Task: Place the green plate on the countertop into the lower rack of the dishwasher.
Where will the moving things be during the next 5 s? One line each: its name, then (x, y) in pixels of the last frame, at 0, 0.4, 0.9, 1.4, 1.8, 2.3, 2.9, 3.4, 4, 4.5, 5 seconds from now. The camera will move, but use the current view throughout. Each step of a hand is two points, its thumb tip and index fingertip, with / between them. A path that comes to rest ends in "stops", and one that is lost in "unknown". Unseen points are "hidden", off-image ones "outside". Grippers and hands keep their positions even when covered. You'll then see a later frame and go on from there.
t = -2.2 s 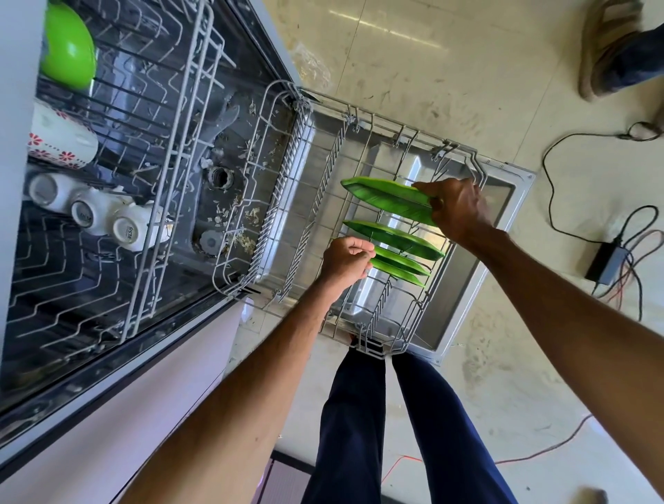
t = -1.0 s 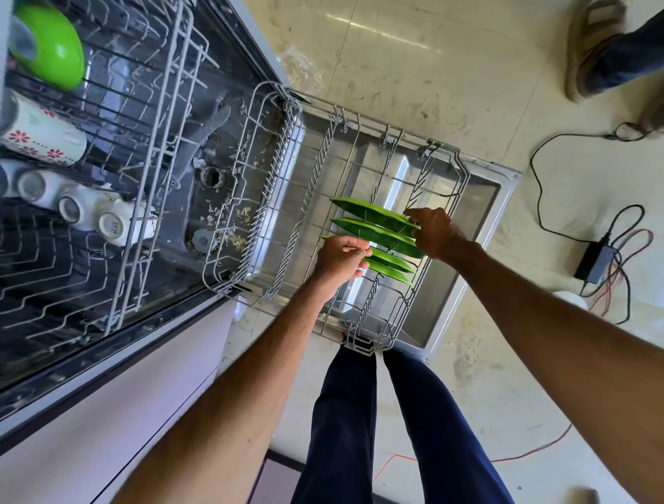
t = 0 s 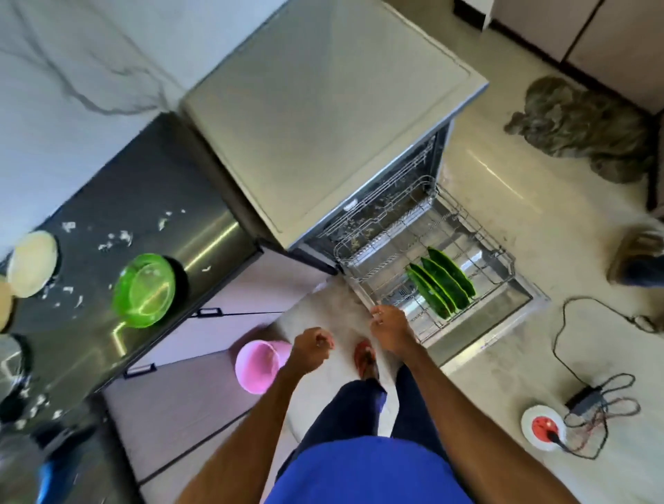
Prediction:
green divided plate: (144, 290) (144, 290) (144, 290) (143, 293) (161, 287) (150, 291) (174, 314) (209, 307) (409, 260) (487, 265) (485, 275)
left hand: (328, 350)/(332, 348) (281, 356)/(283, 358) (109, 400)/(114, 381) (94, 395)/(97, 378) (126, 335)/(124, 332) (126, 344)/(137, 334) (164, 373)/(168, 366) (187, 338)/(187, 338) (365, 295)/(368, 288) (406, 274)/(409, 276) (415, 282)/(418, 276)
right hand: (379, 326)/(374, 321) (324, 329)/(318, 325) (138, 352)/(125, 358) (147, 317)/(150, 302) (162, 294)/(177, 282) (148, 286)/(147, 274) (192, 323)/(164, 308) (232, 315)/(211, 300) (449, 285)/(452, 257) (519, 289)/(519, 266) (502, 293)/(504, 278)

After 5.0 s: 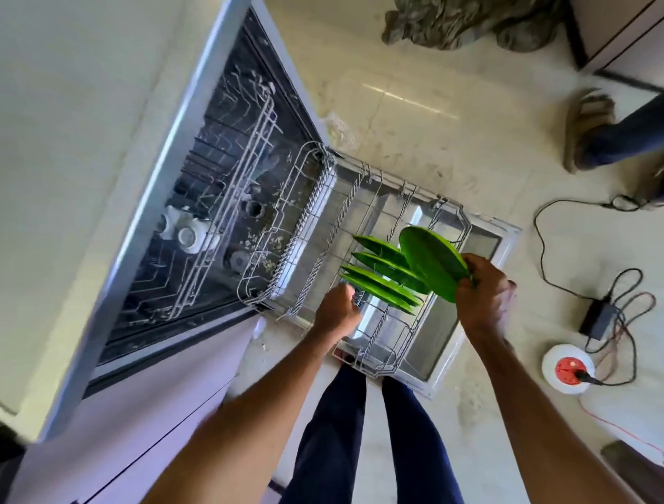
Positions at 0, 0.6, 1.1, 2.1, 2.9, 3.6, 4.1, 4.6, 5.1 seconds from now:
green divided plate: (435, 263) (393, 267) (379, 267) (354, 269) (378, 270) (391, 272) (396, 279) (391, 278) (388, 276)
left hand: (349, 308)/(350, 296) (366, 311)/(377, 277) (366, 314)/(376, 280) (346, 286)/(340, 268) (360, 279)/(360, 277) (365, 282)/(364, 271) (381, 275)/(384, 272) (373, 270)/(383, 259) (341, 292)/(355, 273)
right hand: (470, 286)/(462, 258) (421, 269)/(409, 251) (395, 272)/(386, 258) (387, 280)/(381, 275) (425, 301)/(414, 289) (408, 288)/(413, 271) (415, 294)/(414, 284) (408, 299)/(403, 287) (386, 319)/(384, 298)

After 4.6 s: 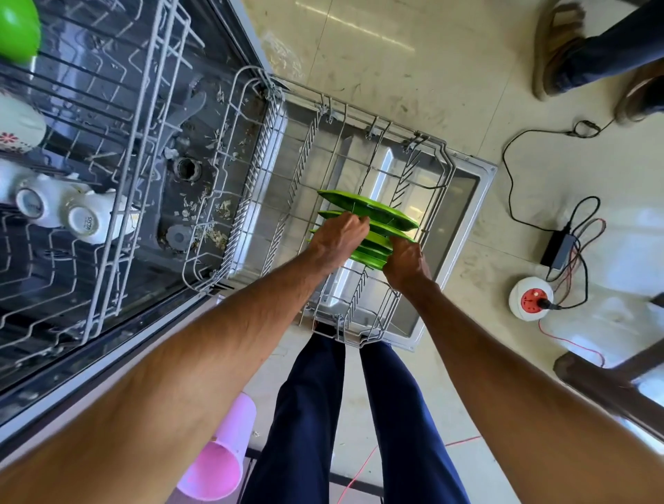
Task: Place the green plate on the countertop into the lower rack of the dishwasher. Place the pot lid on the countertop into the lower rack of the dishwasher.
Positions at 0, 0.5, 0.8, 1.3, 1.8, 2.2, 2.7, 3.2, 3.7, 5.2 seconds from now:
left hand: (351, 232)/(362, 217) (319, 267)/(333, 240) (266, 380)/(271, 350) outside outside outside outside outside outside outside
right hand: (394, 261)/(386, 247) (376, 291)/(370, 266) (348, 365)/(332, 342) outside outside outside outside outside outside outside

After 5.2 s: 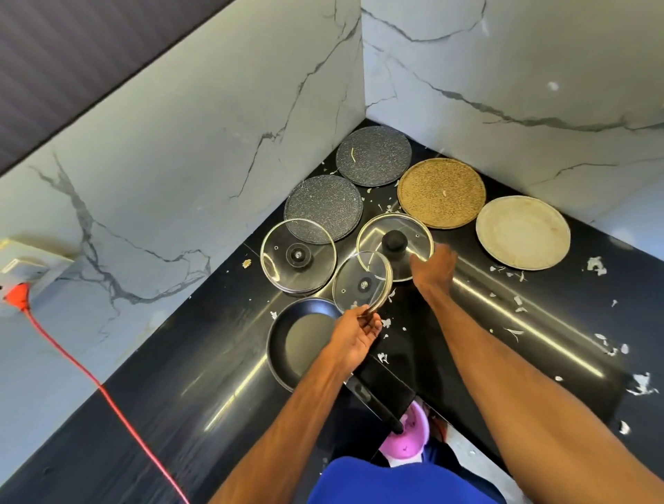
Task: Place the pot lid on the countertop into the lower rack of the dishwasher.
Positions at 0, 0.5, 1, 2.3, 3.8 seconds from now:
small glass pot lid: (362, 283) (355, 272) (364, 273) (483, 397) outside
larger glass pot lid with black knob: (394, 246) (395, 254) (423, 295) (518, 437) outside
left hand: (370, 311)/(372, 310) (357, 300)/(362, 301) (360, 302)/(368, 300) (474, 450)/(468, 447) outside
right hand: (410, 257)/(430, 255) (385, 261)/(393, 238) (421, 299)/(430, 284) (622, 494)/(542, 447) outside

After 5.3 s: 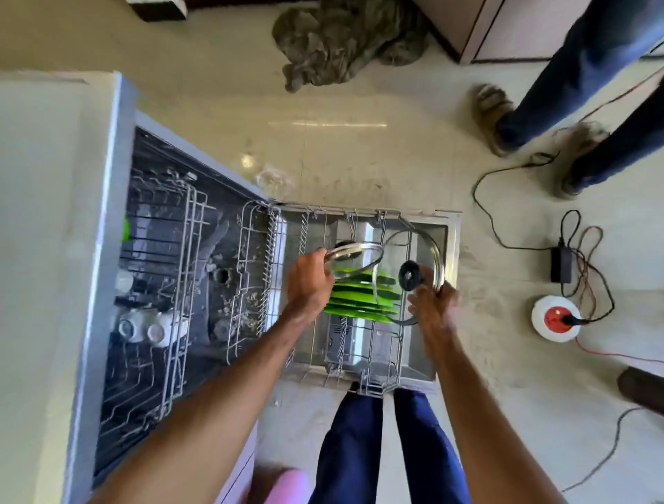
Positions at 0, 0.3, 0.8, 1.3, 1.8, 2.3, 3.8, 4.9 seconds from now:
small glass pot lid: (353, 258) (360, 250) (372, 256) stops
larger glass pot lid with black knob: (409, 275) (420, 269) (421, 284) (417, 280) (416, 279) (418, 274) stops
left hand: (329, 268)/(328, 261) (337, 250)/(342, 244) (352, 253)/(358, 249) (347, 253)/(353, 248) (348, 252)/(356, 246) stops
right hand: (420, 285)/(417, 289) (431, 277)/(430, 281) (430, 304)/(426, 296) (427, 301)/(421, 289) (426, 298)/(420, 291) (430, 292)/(424, 283) (436, 289)/(429, 275) (431, 287)/(425, 278)

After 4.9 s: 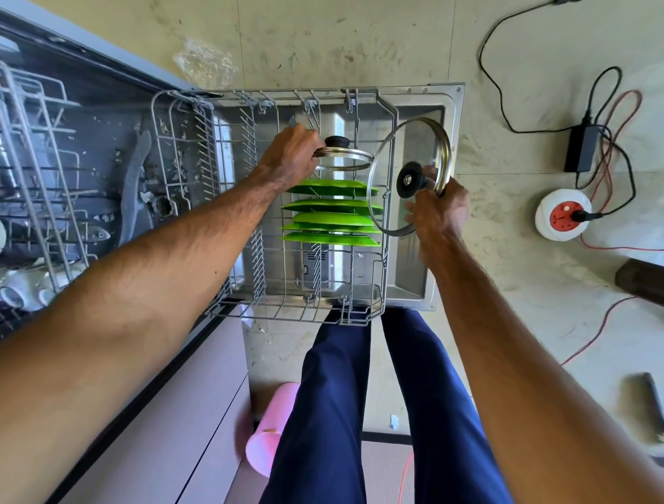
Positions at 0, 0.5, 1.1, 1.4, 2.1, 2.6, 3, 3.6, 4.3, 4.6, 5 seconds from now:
small glass pot lid: (340, 157) (341, 156) (342, 156) (347, 167) (343, 167) (344, 168) (343, 167) (336, 165) (338, 184) stops
larger glass pot lid with black knob: (410, 178) (406, 179) (405, 179) (409, 171) (363, 126) (314, 117) (321, 141) (324, 140) (336, 157) stops
left hand: (313, 154)/(318, 153) (313, 149)/(316, 150) (311, 148)/(319, 146) (322, 156)/(327, 155) (303, 172)/(302, 148) (310, 174)/(306, 160) (306, 176)/(304, 165) (290, 177)/(293, 164) outside/(290, 497) outside outside
right hand: (424, 195)/(415, 184) (421, 196)/(414, 192) (419, 204)/(414, 190) (428, 199)/(414, 182) (398, 149)/(383, 118) (343, 101)/(319, 101) (337, 144)/(324, 124) (376, 176)/(370, 145) (282, 492)/(259, 491) outside outside

